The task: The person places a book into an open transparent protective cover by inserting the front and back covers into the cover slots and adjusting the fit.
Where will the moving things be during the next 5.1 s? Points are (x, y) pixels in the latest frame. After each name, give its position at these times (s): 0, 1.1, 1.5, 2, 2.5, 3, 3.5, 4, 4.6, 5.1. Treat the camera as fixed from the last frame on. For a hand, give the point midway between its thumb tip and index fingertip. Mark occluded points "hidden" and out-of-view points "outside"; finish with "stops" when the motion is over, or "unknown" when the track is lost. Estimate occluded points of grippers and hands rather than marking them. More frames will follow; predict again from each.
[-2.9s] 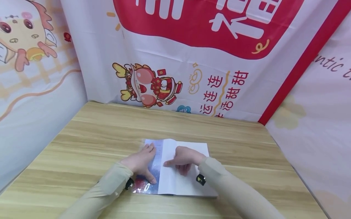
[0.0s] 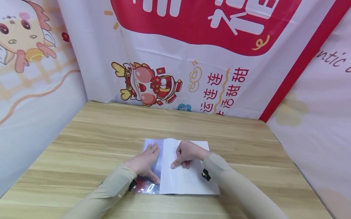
right hand: (173, 164) (173, 163) (173, 163) (172, 162) (173, 161) (194, 156) (199, 155) (202, 156) (200, 160) (192, 158)

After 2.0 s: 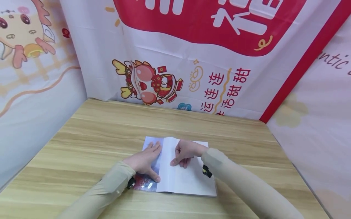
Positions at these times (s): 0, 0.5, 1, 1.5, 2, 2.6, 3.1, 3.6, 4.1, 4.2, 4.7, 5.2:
right hand: (172, 161) (173, 161) (194, 156) (199, 155) (202, 156) (200, 160) (192, 158) (187, 160) (204, 154) (205, 154) (205, 150) (204, 148)

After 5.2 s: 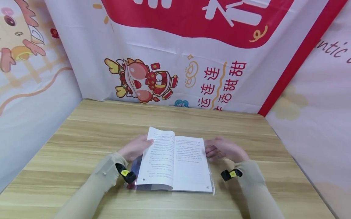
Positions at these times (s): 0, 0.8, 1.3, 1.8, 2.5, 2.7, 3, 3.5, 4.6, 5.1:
paperback book with blue-purple cover: (173, 162) (173, 162) (172, 160) (170, 160) stops
left hand: (154, 139) (155, 139) (154, 137) (160, 131) (156, 134) (160, 132) (161, 131) (159, 136) (145, 136) (143, 136)
right hand: (201, 145) (201, 145) (187, 138) (164, 159) (185, 141) (176, 150) (168, 159) (160, 160) (195, 146) (193, 138)

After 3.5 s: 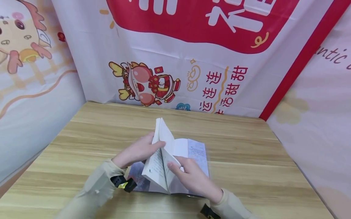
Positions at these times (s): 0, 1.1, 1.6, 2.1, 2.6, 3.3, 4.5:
left hand: (162, 139) (148, 139) (146, 138) (153, 139) (173, 146) (174, 150) (172, 154)
right hand: (163, 162) (197, 149) (195, 141) (190, 143) (183, 145) (177, 152) (178, 156)

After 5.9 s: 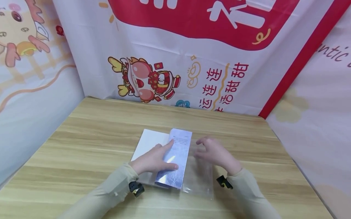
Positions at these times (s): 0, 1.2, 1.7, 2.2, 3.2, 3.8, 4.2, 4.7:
right hand: (192, 149) (195, 163) (194, 164) (190, 167) (186, 164) stops

